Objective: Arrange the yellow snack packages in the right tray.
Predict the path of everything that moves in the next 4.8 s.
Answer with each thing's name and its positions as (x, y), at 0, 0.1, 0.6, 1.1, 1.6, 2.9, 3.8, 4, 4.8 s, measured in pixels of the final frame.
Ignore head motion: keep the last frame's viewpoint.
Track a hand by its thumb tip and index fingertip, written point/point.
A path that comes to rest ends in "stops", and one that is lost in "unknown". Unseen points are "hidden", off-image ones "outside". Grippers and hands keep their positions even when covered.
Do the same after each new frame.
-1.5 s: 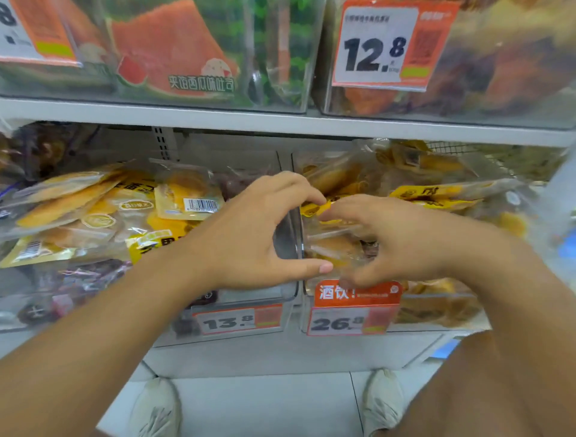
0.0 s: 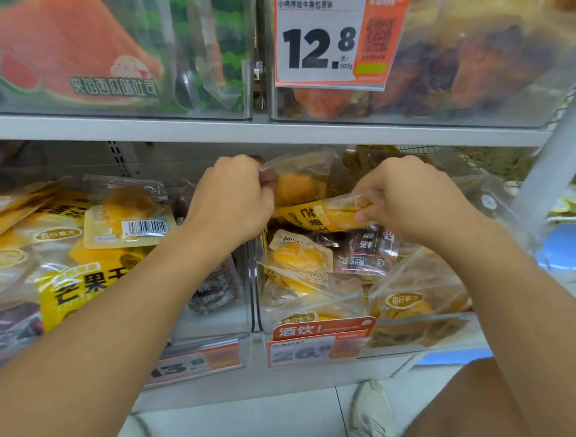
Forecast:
yellow dried mango packet: (322, 215) (325, 214) (321, 208) (293, 219) (305, 217) (320, 213) hidden hidden hidden
clear dried mango packet: (298, 184) (304, 186) (322, 175) hidden hidden hidden hidden hidden hidden
yellow dried mango packet: hidden hidden hidden hidden hidden (317, 253) (307, 213) (307, 207) (303, 211)
left hand: (267, 180)/(259, 193) (274, 185)/(268, 198) (309, 185)/(309, 172) (291, 234)/(307, 182) (288, 202)/(280, 208) (339, 274)/(306, 203) (288, 188)/(288, 172) (294, 183)/(282, 158) (294, 205)/(280, 195)
right hand: (349, 216)/(355, 209) (347, 207)/(365, 210) (348, 179)/(353, 180) (330, 214)/(327, 217) (360, 214)/(360, 204) (338, 215)/(363, 218) (325, 183)/(349, 207) (339, 237)/(327, 235) (341, 216)/(338, 224)

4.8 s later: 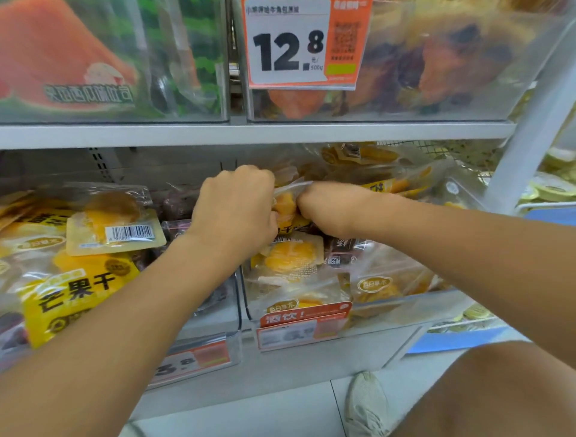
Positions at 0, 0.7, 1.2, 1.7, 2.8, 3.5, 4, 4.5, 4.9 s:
mango packet with barcode: (289, 256) (289, 256) (289, 256) (290, 261) (297, 252) (274, 233) (278, 217) (285, 215) hidden
black snack packet: hidden (333, 230) (356, 227) hidden (353, 250) hidden hidden hidden hidden
clear dried mango packet: hidden hidden hidden hidden hidden hidden (283, 272) (280, 269) (296, 266)
left hand: (277, 203)/(263, 194) (288, 207)/(263, 184) (263, 206)/(287, 212) (287, 296)/(285, 223) (299, 322)/(295, 212) (292, 253)/(287, 203) (262, 208)/(263, 213) (269, 203)/(261, 211) (285, 225)/(315, 214)
right hand: (325, 212)/(321, 220) (352, 230)/(342, 219) (361, 241)/(337, 246) (338, 302)/(298, 248) (290, 239)/(302, 247) (273, 211)/(284, 217) (282, 285)/(257, 264) (291, 277)/(298, 267) (286, 291)/(281, 275)

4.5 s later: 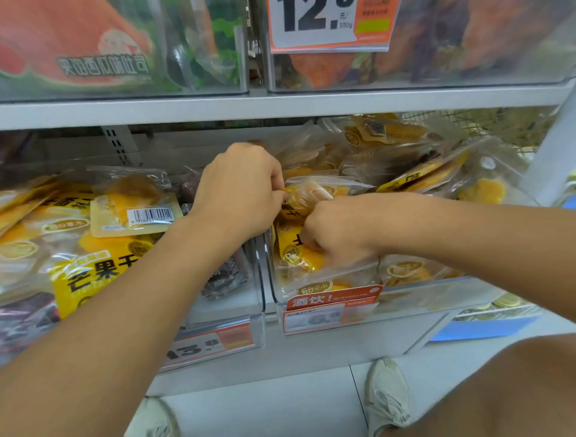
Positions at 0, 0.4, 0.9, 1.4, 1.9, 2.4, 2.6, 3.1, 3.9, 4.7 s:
clear dried mango packet: (301, 252) (319, 249) (307, 240) (327, 220) (322, 194) (307, 203) (322, 188) (328, 184) (327, 187) hidden
left hand: (289, 184)/(282, 192) (307, 207)/(339, 194) (315, 182)/(296, 192) (334, 227)/(313, 202) (315, 208)/(302, 198) (293, 188)/(285, 192) (294, 188)/(286, 177) (284, 202)/(315, 213) (321, 316)/(322, 200) (322, 290)/(306, 190)
right hand: (313, 261)/(320, 251) (309, 274)/(303, 258) (318, 275)/(340, 256) (324, 202)/(310, 206) (369, 194)/(373, 202) (309, 232)/(343, 207) (309, 272)/(288, 233) (294, 267)/(295, 251) (296, 285)/(294, 255) (335, 241)/(299, 243)

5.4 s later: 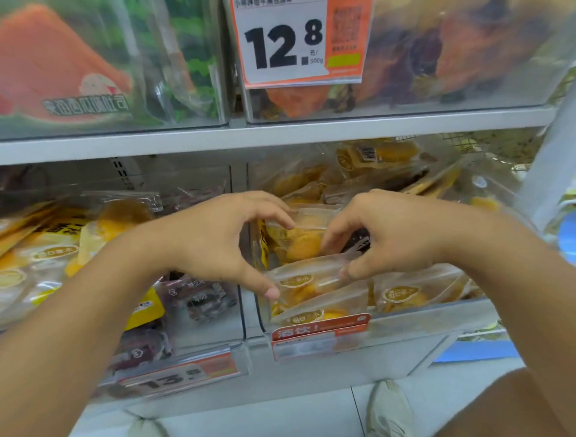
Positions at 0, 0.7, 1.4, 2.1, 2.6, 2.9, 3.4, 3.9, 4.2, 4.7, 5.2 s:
mango packet with barcode: hidden hidden hidden (319, 232) (310, 259) (306, 253) (302, 251) (299, 250) (298, 248) (294, 251) (293, 253)
clear dried mango packet: hidden hidden hidden hidden hidden hidden (297, 230) (300, 225) (294, 220) (290, 227) (289, 219)
left hand: (284, 301)/(302, 230) (278, 321)/(283, 233) (279, 320)/(290, 212) (296, 247)/(280, 178) (317, 267)/(317, 258) (310, 253)/(288, 253) (304, 262)/(272, 186) (302, 257)/(282, 187) (296, 256)/(284, 173) (287, 253)/(275, 194) (293, 254)/(264, 228)
right hand: (333, 275)/(315, 248) (289, 252)/(261, 255) (262, 259)/(275, 252) (355, 211)/(340, 200) (358, 258)/(346, 256) (341, 237)/(349, 208) (315, 224)/(301, 210) (321, 229)/(334, 211) (304, 226)/(294, 213) (325, 237)/(323, 218) (284, 186)/(283, 194)

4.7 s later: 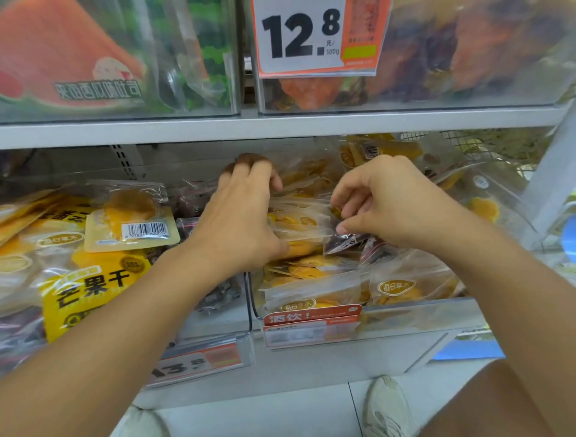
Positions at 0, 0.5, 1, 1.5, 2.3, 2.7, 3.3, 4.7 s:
left hand: (293, 247)/(283, 188) (299, 248)/(270, 222) (301, 249)/(281, 191) (307, 251)/(275, 218) (308, 252)/(271, 206) (314, 253)/(278, 181) (318, 244)/(295, 180) (319, 242)/(282, 190)
right hand: (331, 232)/(331, 213) (293, 179)/(292, 187) (321, 217)/(324, 202) (301, 217)/(310, 223) (300, 190)/(315, 191) (305, 187)/(299, 190) (353, 186)/(338, 170) (307, 185)/(308, 176)

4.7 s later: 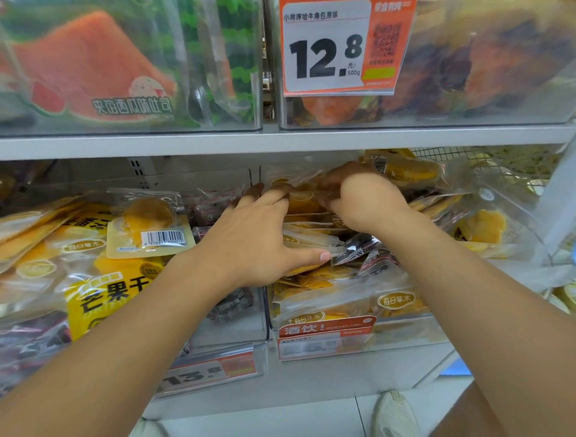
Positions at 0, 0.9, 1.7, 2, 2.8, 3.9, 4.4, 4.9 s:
mango packet with barcode: (311, 248) (306, 253) (295, 256) hidden hidden hidden hidden hidden
clear dried mango packet: hidden (318, 279) (316, 279) (306, 261) (299, 254) (281, 260) (309, 248) (299, 231)
clear dried mango packet: hidden hidden hidden hidden (308, 301) (314, 254) (311, 275) (311, 275)
left hand: (335, 252)/(296, 201) (312, 236)/(304, 202) (321, 306)/(322, 238) (320, 291)/(316, 230) (307, 239)/(291, 233) (294, 240)/(289, 219) (309, 251)/(295, 225) (306, 251)/(287, 211)
right hand: (319, 196)/(320, 187) (336, 293)/(337, 276) (334, 287)/(314, 268) (303, 241)/(305, 254) (308, 310)/(308, 289) (327, 240)/(349, 250) (328, 224)/(344, 211) (317, 229)/(313, 195)

